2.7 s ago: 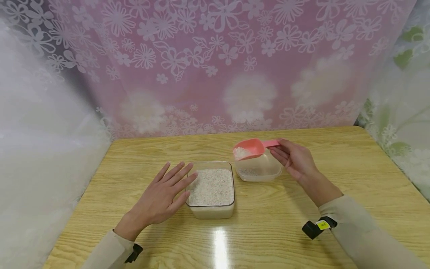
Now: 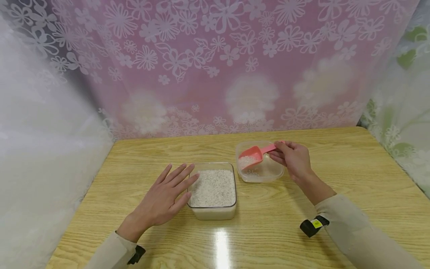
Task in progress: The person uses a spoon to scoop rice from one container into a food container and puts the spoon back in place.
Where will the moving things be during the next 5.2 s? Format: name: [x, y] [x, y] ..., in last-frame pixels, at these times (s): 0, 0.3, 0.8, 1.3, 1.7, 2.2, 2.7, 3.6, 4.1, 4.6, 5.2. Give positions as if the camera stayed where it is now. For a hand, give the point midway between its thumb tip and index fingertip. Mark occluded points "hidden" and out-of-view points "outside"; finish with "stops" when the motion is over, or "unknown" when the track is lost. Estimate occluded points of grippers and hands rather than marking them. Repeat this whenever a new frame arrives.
pink plastic scoop: [256, 155] [259, 155] [263, 156] [265, 157] [267, 157] [267, 156] [268, 156] [272, 143] [247, 155] [232, 170] [225, 178]
right hand: [279, 143] [282, 142] [287, 143] [288, 144] [287, 143] [284, 144] [285, 146] [303, 133] [279, 142] [259, 153] [245, 164]

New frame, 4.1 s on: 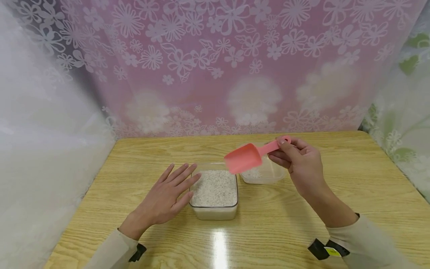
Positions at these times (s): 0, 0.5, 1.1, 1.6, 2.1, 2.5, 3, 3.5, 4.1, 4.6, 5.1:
pink plastic scoop: [251, 155] [235, 170] [227, 178] [227, 183] [227, 183] [227, 183] [227, 184] [228, 181] [231, 174] [233, 172] [236, 168]
right hand: [283, 143] [262, 154] [248, 164] [248, 168] [250, 168] [250, 169] [251, 169] [255, 166] [258, 162] [260, 159] [264, 156]

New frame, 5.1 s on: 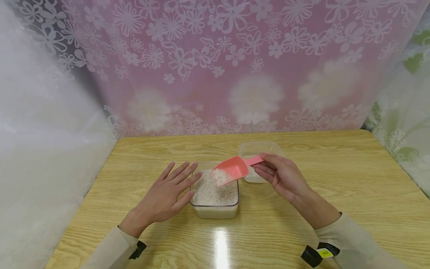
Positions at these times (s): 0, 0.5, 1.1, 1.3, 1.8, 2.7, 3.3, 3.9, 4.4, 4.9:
pink plastic scoop: [237, 167] [249, 159] [264, 147] [266, 147] [267, 147] [262, 147] [262, 147] [264, 148] stops
right hand: [265, 156] [277, 149] [291, 142] [292, 142] [292, 142] [286, 141] [286, 139] [288, 138] stops

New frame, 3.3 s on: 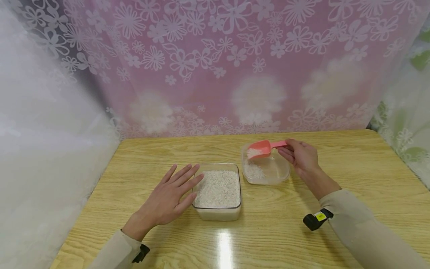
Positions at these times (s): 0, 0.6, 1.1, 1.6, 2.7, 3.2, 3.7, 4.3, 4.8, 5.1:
pink plastic scoop: [264, 148] [266, 148] [268, 150] [269, 150] [273, 150] [275, 150] [274, 146] [256, 155] [239, 174] [234, 181]
right hand: [289, 139] [291, 139] [292, 139] [293, 139] [295, 140] [298, 140] [302, 138] [289, 144] [266, 159] [258, 166]

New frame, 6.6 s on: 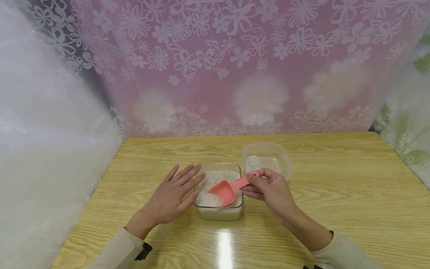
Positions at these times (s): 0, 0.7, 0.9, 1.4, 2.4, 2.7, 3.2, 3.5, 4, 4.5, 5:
pink plastic scoop: [228, 190] [229, 188] [230, 185] [233, 181] [238, 178] [240, 176] [244, 172] [246, 170] [255, 164] [268, 156] [279, 151]
right hand: [253, 178] [256, 176] [259, 174] [262, 170] [267, 167] [268, 165] [273, 163] [275, 161] [284, 157] [298, 152] [306, 149]

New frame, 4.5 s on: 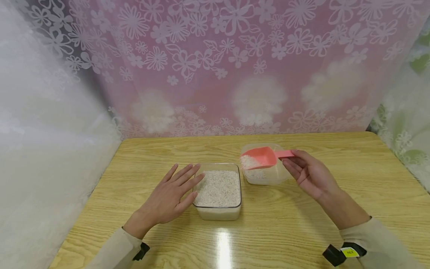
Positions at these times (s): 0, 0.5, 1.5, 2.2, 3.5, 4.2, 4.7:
pink plastic scoop: [266, 156] [277, 151] [279, 150] [279, 148] [283, 146] stops
right hand: [296, 152] [304, 148] [306, 146] [306, 144] [310, 139] stops

